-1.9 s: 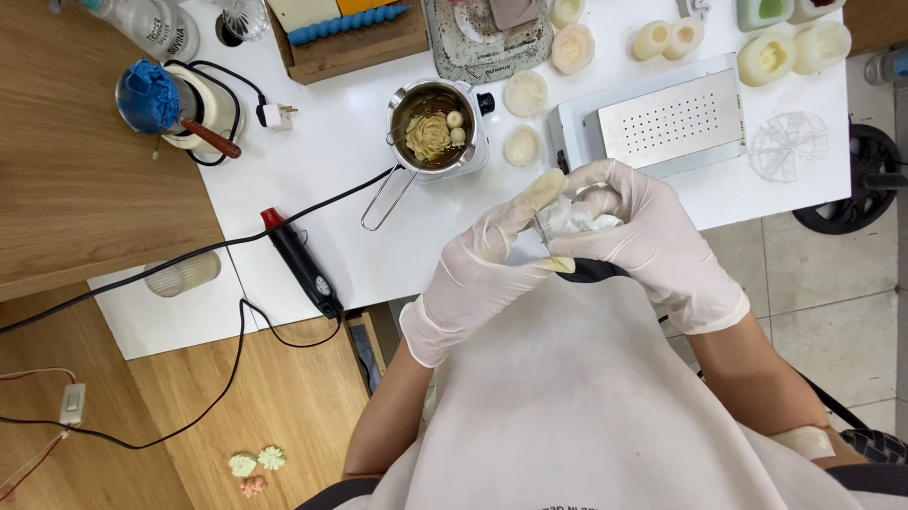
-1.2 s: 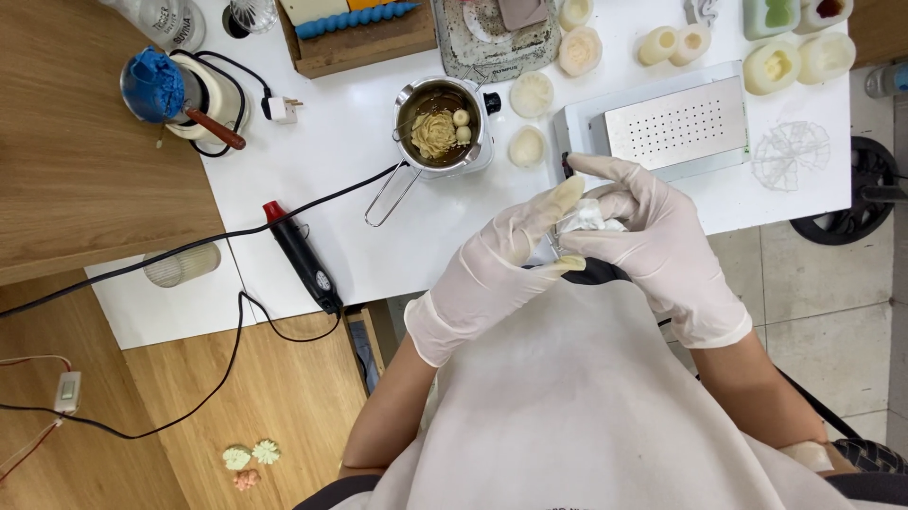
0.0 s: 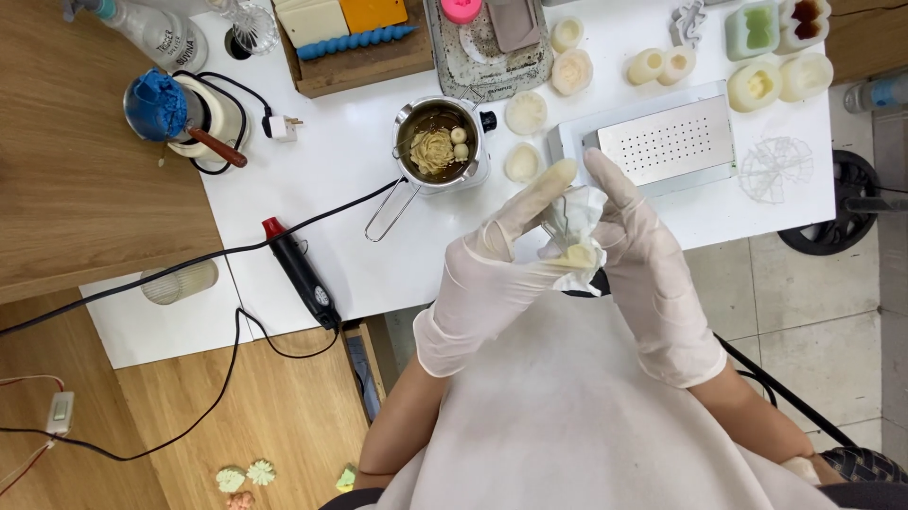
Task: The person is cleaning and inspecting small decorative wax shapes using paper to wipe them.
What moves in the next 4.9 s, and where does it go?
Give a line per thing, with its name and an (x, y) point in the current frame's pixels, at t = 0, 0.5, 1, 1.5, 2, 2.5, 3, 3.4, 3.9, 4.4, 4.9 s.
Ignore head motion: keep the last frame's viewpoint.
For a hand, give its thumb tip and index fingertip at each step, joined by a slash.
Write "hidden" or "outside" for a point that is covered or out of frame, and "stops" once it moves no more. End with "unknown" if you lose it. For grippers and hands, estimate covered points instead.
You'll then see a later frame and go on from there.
white paper tissue: (582, 231) (582, 235) (577, 225) (578, 212) (560, 212) (543, 225) (616, 208) (601, 255) (627, 280) (721, 274) (829, 222)
clear plastic wedge mold: (565, 218) (570, 231) (563, 215) (560, 203) (552, 203) (529, 208) (468, 185) (497, 200) (553, 238) (675, 246) (806, 216)
left hand: (587, 261)/(564, 174) (586, 275)/(568, 190) (591, 260)/(564, 177) (591, 252)/(555, 159) (572, 243)/(545, 164) (543, 239)/(524, 177) (427, 182)/(488, 149) (469, 211)/(510, 150) (526, 218)/(576, 196) (650, 222)/(711, 214) (794, 185)/(867, 195)
right hand: (617, 226)/(590, 165) (649, 208)/(598, 174) (706, 187)/(581, 163) (612, 229)/(617, 180) (532, 262)/(579, 181) (535, 246)/(551, 197) (625, 222)/(643, 200) (620, 261)/(641, 240) (635, 304)/(658, 276) (717, 295)/(756, 267) (821, 269)/(832, 251)

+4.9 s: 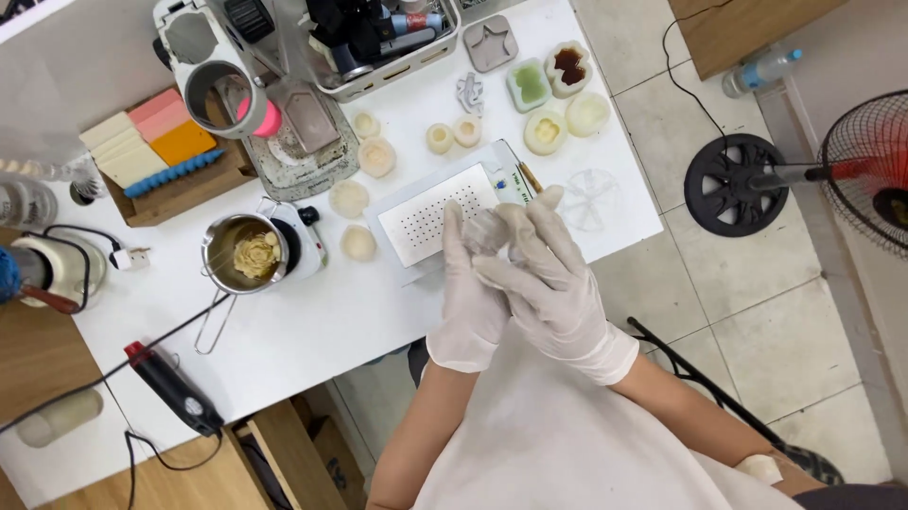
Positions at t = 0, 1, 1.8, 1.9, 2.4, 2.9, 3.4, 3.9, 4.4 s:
white paper tissue: (497, 234) (621, 311) (629, 249) (627, 248) (628, 241) (626, 239) (645, 249) (513, 256) (434, 271)
clear plastic wedge mold: (482, 231) (581, 298) (610, 232) (607, 231) (606, 225) (605, 224) (630, 220) stops
left hand: (451, 208)/(534, 203) (565, 289)/(541, 244) (567, 291)/(540, 242) (567, 289)/(539, 243) (575, 291)/(546, 245) (569, 297)/(541, 254) (561, 281)/(539, 252) (481, 259)/(477, 257) (385, 255)/(379, 246)
right hand: (517, 275)/(492, 261) (587, 317)/(590, 282) (613, 253)/(638, 231) (610, 252)/(631, 228) (612, 244)/(625, 223) (614, 242)/(622, 222) (672, 223)/(629, 203) (525, 253)/(510, 209) (448, 266)/(440, 253)

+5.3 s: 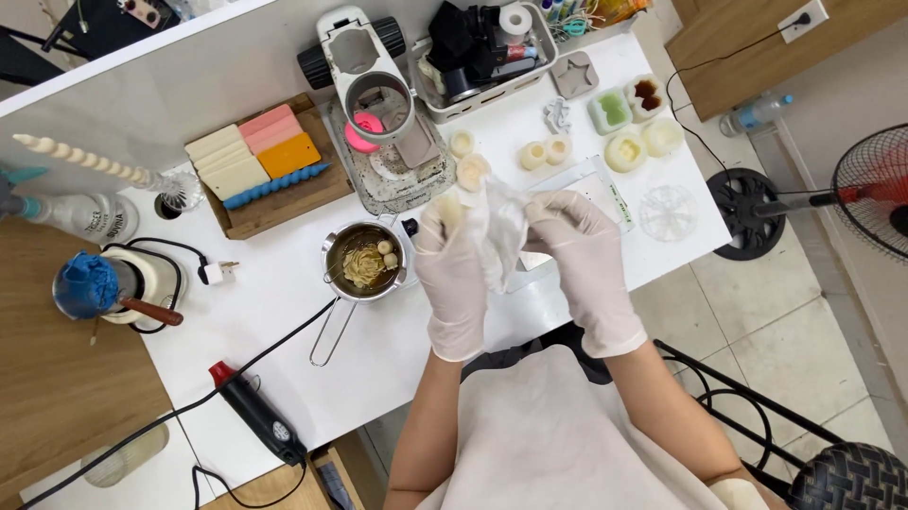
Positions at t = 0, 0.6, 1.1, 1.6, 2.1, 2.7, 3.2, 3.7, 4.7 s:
white paper tissue: (502, 231) (584, 154) (595, 226) (632, 214) (613, 209) (591, 213) (605, 229) (622, 221) (600, 170)
left hand: (475, 211)/(474, 208) (465, 174)/(453, 174) (563, 217)/(571, 205) (578, 215)/(582, 199) (590, 218)/(591, 213) (567, 240)/(575, 236) (575, 232)/(571, 227) (581, 221)/(575, 205) (577, 191)/(584, 187)
right hand: (529, 215)/(525, 204) (636, 172)/(646, 149) (668, 272)/(642, 266) (668, 233)/(666, 214) (661, 193)/(653, 190) (630, 245)/(581, 226) (613, 231)/(609, 214) (627, 228)/(631, 173) (646, 205)/(656, 191)

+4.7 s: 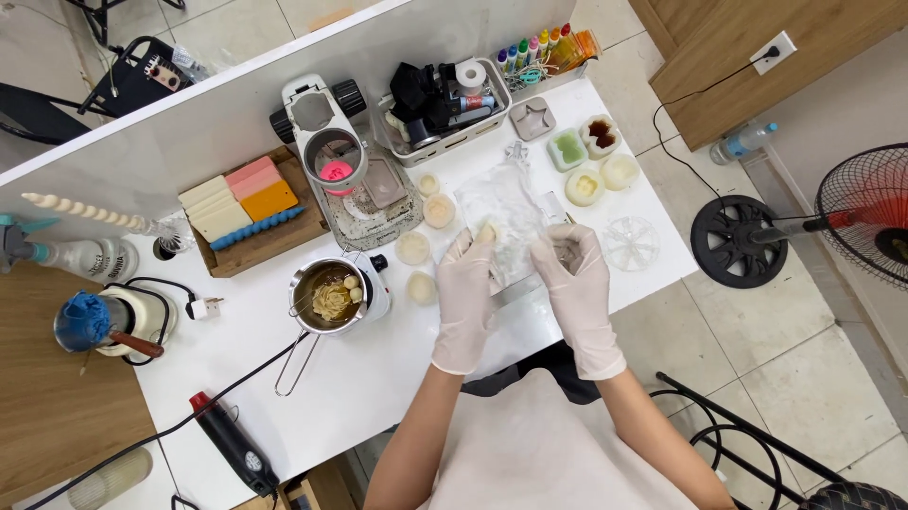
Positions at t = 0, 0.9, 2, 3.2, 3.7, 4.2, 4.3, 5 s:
white paper tissue: (504, 213) (434, 302) (347, 297) (369, 291) (412, 318) (485, 384) (490, 395) (459, 311)
left hand: (486, 232)/(496, 228) (365, 295)/(388, 278) (359, 321)/(323, 264) (367, 317)/(344, 299) (395, 321)/(388, 298) (475, 370)/(467, 350) (480, 379)/(470, 350) (466, 310)/(457, 311)
right hand: (542, 244)/(555, 230) (472, 273)/(444, 278) (371, 306)/(352, 301) (388, 295)/(393, 278) (409, 317)/(414, 301) (488, 367)/(492, 366) (489, 376)/(493, 375) (504, 346)/(500, 341)

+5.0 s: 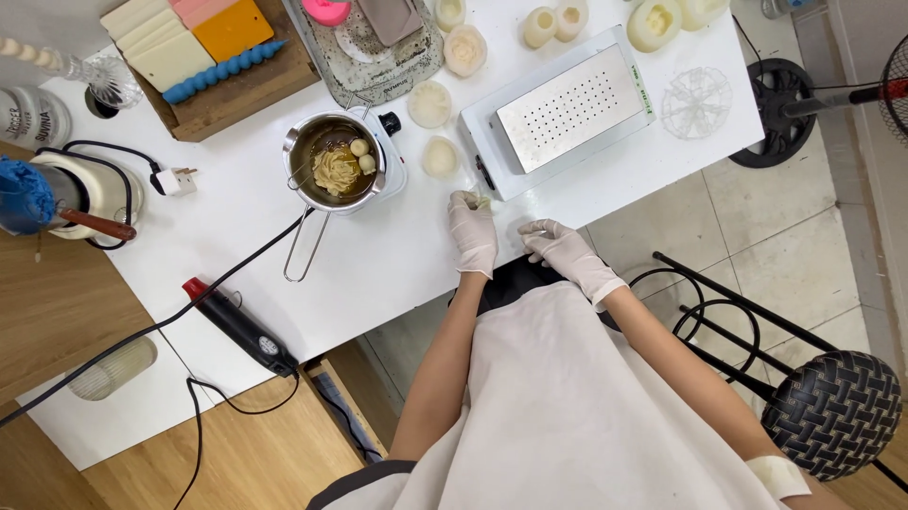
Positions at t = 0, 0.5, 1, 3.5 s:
left hand: (484, 200)/(474, 201) (471, 205)/(461, 196) (482, 221)/(472, 194) unknown
right hand: (527, 241)/(521, 236) (548, 245)/(539, 240) (561, 256)/(555, 250) outside

